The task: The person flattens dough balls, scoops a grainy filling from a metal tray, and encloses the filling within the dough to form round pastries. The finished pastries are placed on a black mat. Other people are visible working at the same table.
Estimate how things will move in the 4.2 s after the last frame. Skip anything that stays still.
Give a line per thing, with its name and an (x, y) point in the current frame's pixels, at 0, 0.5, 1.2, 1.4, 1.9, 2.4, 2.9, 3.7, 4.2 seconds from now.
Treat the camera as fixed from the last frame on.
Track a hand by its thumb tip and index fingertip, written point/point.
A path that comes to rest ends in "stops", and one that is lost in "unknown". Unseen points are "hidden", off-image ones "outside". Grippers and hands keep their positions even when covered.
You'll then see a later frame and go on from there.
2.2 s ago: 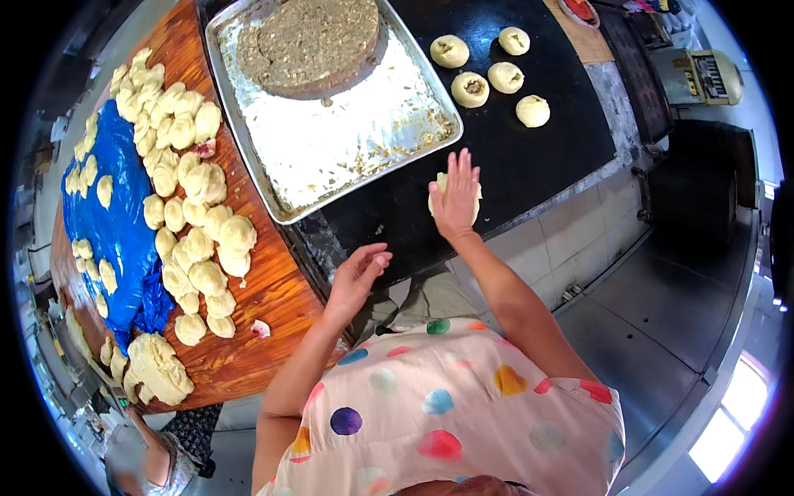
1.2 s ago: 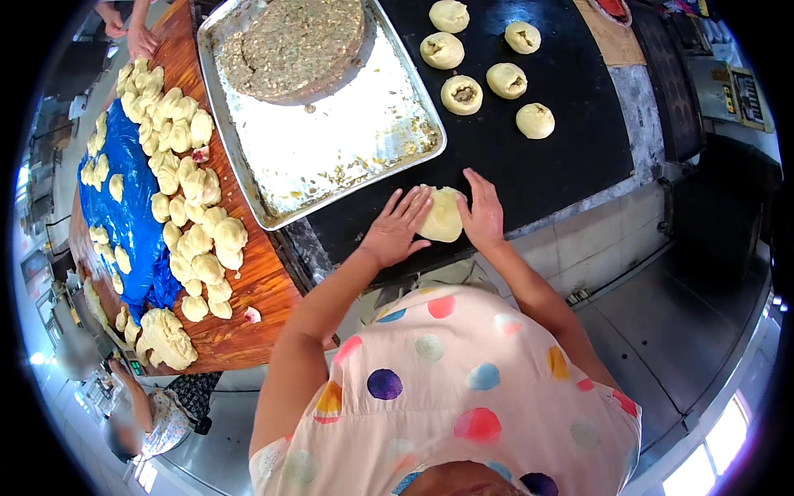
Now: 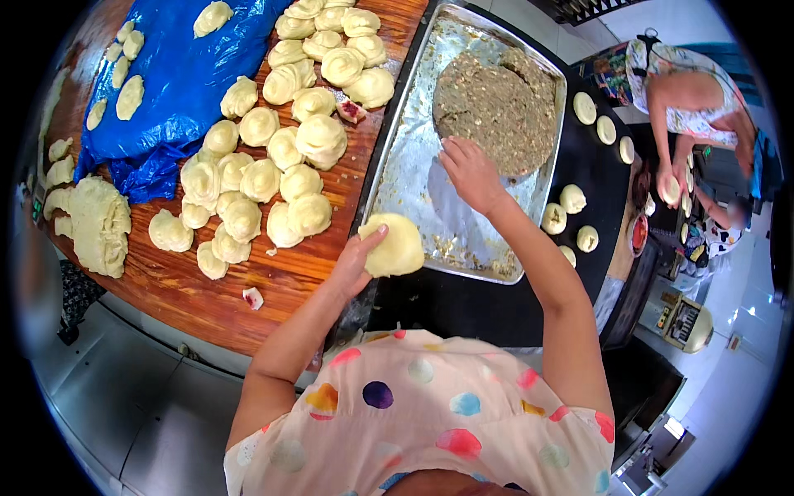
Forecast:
pale yellow dough round: (392, 244) (389, 247) (393, 247) (392, 247) (392, 247) (385, 245) (404, 220) (489, 226) (484, 240)
lump of brown grainy filling: hidden hidden hidden hidden (443, 157) (439, 170) (447, 155) (492, 226) (485, 238)
left hand: (384, 228)/(392, 225) (383, 231)/(390, 230) (389, 230)/(396, 231) (389, 230)/(396, 231) (388, 232)/(395, 231) (384, 235)/(389, 229) (388, 193)/(410, 193) (495, 209)/(496, 197) (487, 213)/(494, 211)
right hand: (451, 167)/(445, 153) (453, 154)/(449, 142) (448, 146)/(446, 135) (445, 146)/(445, 137) (448, 164)/(444, 156) (443, 177)/(443, 172) (435, 158)/(444, 141) (525, 210)/(501, 193) (520, 219)/(487, 204)

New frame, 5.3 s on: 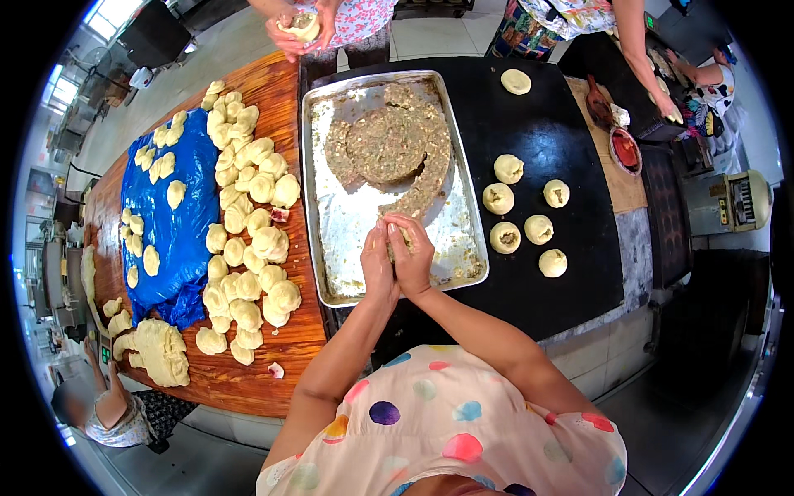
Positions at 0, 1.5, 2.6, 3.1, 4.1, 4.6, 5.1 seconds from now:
pale yellow dough round: (396, 242) (409, 271) (406, 312) (431, 316) (446, 342) (424, 345) (444, 337)
lump of brown grainy filling: hidden (412, 259) (408, 287) (440, 290) (465, 298) (432, 307) (443, 306)
left hand: (377, 227)/(391, 221) (378, 235)/(407, 228) (425, 303)/(425, 261) (432, 279)/(441, 248) (383, 259)/(425, 232) (385, 263)/(433, 244) (411, 260)/(452, 254)
right hand: (393, 228)/(391, 220) (440, 231)/(408, 232) (405, 322)/(412, 252) (415, 306)/(424, 267) (425, 308)/(435, 290) (408, 328)/(418, 304) (414, 331)/(443, 292)

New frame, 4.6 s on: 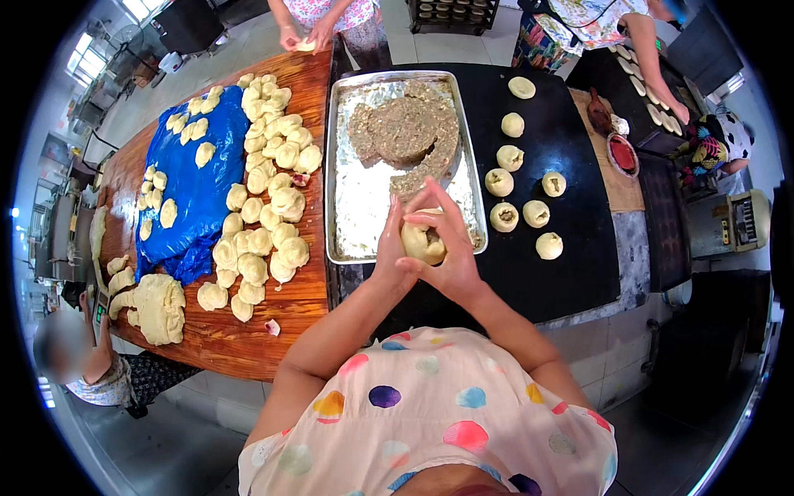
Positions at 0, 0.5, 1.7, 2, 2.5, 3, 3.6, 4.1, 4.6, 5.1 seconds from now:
pale yellow dough round: (294, 252) (294, 252) (294, 252) (294, 252) (294, 252) (294, 252) (294, 252) (302, 267) (477, 294) (473, 296)
pale yellow dough round: (424, 237) (436, 236) (466, 246) (486, 257) (537, 253) (575, 224) stops
small red and white fruit piece: (272, 327) (272, 327) (272, 327) (272, 327) (272, 327) (272, 327) (272, 327) (278, 325) (301, 319) (297, 320)
left hand: (395, 196)/(438, 190) (417, 198)/(454, 201) (458, 218)/(472, 221) (478, 210)/(495, 229) (514, 226)/(520, 243) (386, 285)/(390, 286) (276, 351)/(277, 346) (288, 324)/(280, 322) (305, 319)/(297, 313) (299, 319)/(291, 316)
right hand: (410, 248)/(421, 223) (416, 255)/(444, 214) (474, 234)/(476, 215) (493, 243)/(493, 234) (560, 239)/(546, 239) (569, 230)/(570, 222) (313, 251)/(313, 241) (308, 273)/(314, 258) (486, 287)/(490, 290) (475, 266)/(494, 257)

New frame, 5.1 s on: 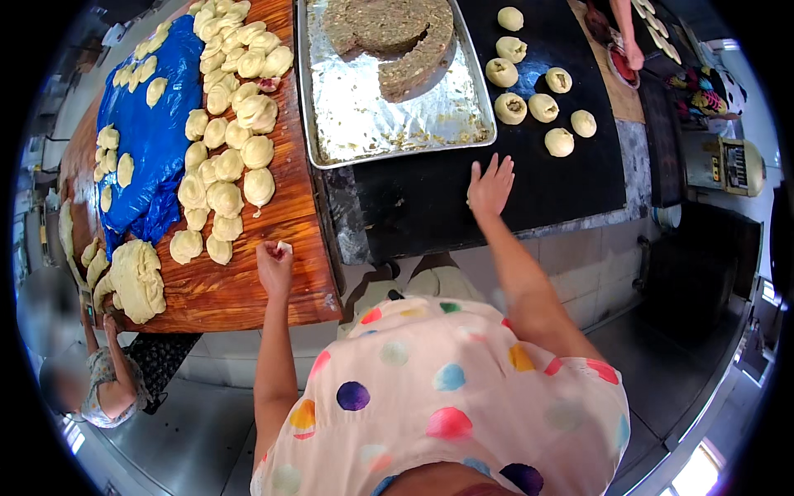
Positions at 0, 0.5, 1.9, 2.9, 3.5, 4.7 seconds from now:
pale yellow dough round: (479, 196) (477, 197) (484, 195) (399, 189) (341, 158) (430, 114)
lump of brown grainy filling: hidden hidden hidden hidden (389, 91) (435, 119)
left hand: (285, 248)/(275, 247) (290, 252)/(282, 248) (424, 226)/(433, 213) (388, 167)/(398, 163) (322, 148)/(339, 146) (423, 100)/(423, 94)
right hand: (478, 163)/(497, 154) (475, 160)/(495, 146) (464, 154)/(488, 141) (429, 154)/(427, 136) (391, 94)/(385, 80) (456, 83)/(440, 76)

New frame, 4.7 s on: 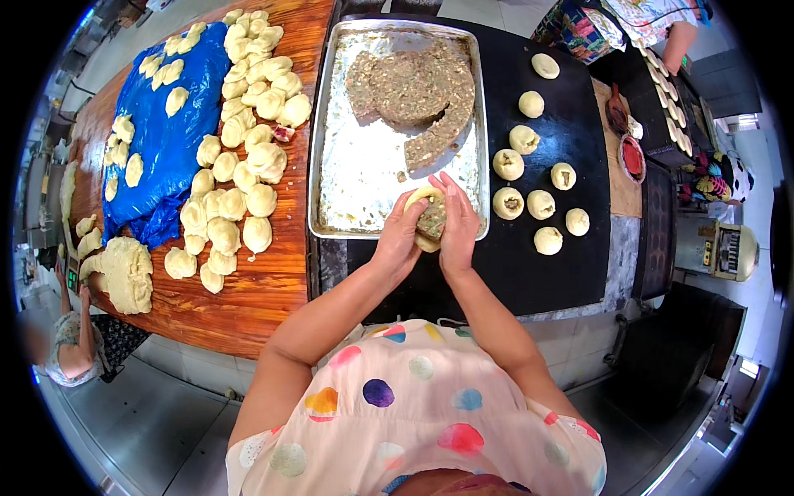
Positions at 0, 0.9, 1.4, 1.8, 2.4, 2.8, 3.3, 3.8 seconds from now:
pale yellow dough round: (427, 218) (430, 173) (398, 191) (409, 186) (408, 185) (408, 183) (415, 184) (418, 181)
lump of brown grainy filling: (431, 219) (433, 172) (392, 188) (410, 188) (412, 186) (413, 184) (415, 182) (422, 177)
left hand: (423, 201)/(426, 190) (392, 140)/(428, 152) (381, 158)/(406, 165) (387, 143)/(415, 158) (397, 156)/(412, 174) (398, 159)/(413, 160) (397, 163)/(417, 160) (405, 161)/(419, 150)
right hand: (458, 190)/(446, 174) (456, 153)/(440, 143) (422, 172)/(417, 158) (436, 169)/(420, 162) (415, 173)/(410, 166) (416, 166)/(414, 157) (442, 160)/(418, 155) (393, 202)/(439, 150)

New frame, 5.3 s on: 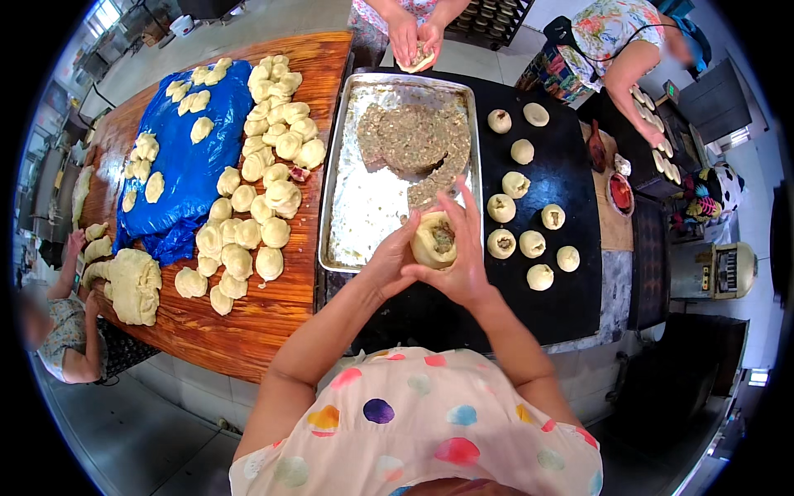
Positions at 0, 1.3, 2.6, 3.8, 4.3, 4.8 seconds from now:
pale yellow dough round: (434, 241) (433, 273) (435, 278) (528, 253) (573, 214) (556, 222)
lump of brown grainy filling: (440, 239) (442, 263) hidden hidden hidden hidden
left hand: (412, 206)/(445, 208) (411, 213)/(446, 224) (415, 234)/(435, 231) (483, 240)/(495, 251) (409, 247)/(415, 255) (274, 298)/(268, 293)
right hand: (416, 249)/(440, 208) (411, 270)/(418, 250) (413, 265)/(429, 242) (502, 258)/(493, 255) (574, 223)/(582, 220) (444, 241)/(439, 236)

